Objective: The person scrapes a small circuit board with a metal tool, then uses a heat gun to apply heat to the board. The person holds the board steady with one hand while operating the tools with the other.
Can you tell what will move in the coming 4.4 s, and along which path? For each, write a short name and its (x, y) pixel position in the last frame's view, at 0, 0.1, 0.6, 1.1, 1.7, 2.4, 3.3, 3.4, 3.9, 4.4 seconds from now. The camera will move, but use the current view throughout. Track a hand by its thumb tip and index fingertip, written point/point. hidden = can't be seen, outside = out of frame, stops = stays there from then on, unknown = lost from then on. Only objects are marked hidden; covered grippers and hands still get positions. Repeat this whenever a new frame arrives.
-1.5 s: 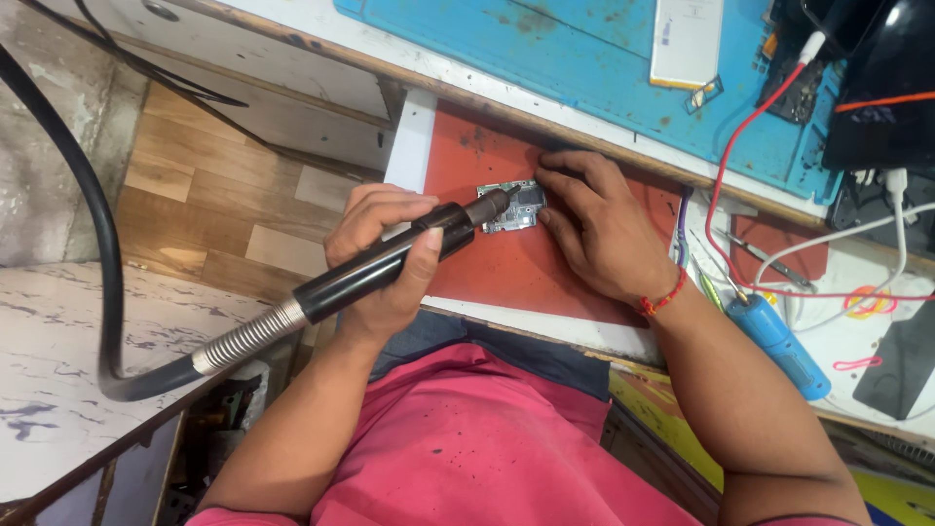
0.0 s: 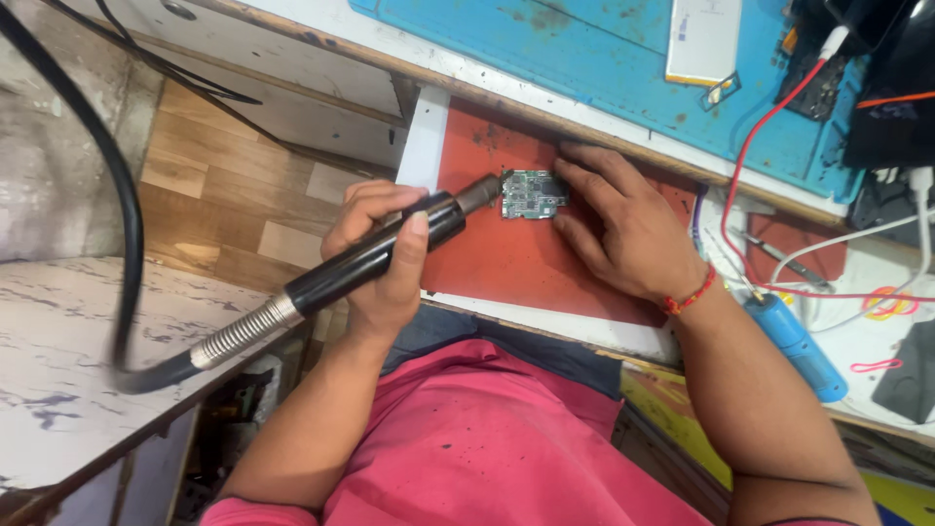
black heat gun with hose: (375, 256) (402, 270) (409, 275) (405, 272) (389, 248) (399, 262) (415, 290) (389, 259) (395, 264) (399, 267)
left hand: (437, 228)/(426, 212) (448, 239)/(440, 219) (462, 244)/(450, 223) (461, 241)/(450, 214) (455, 233)/(444, 210) (461, 239)/(450, 219) (473, 264)/(465, 240) (454, 243)/(447, 225) stops

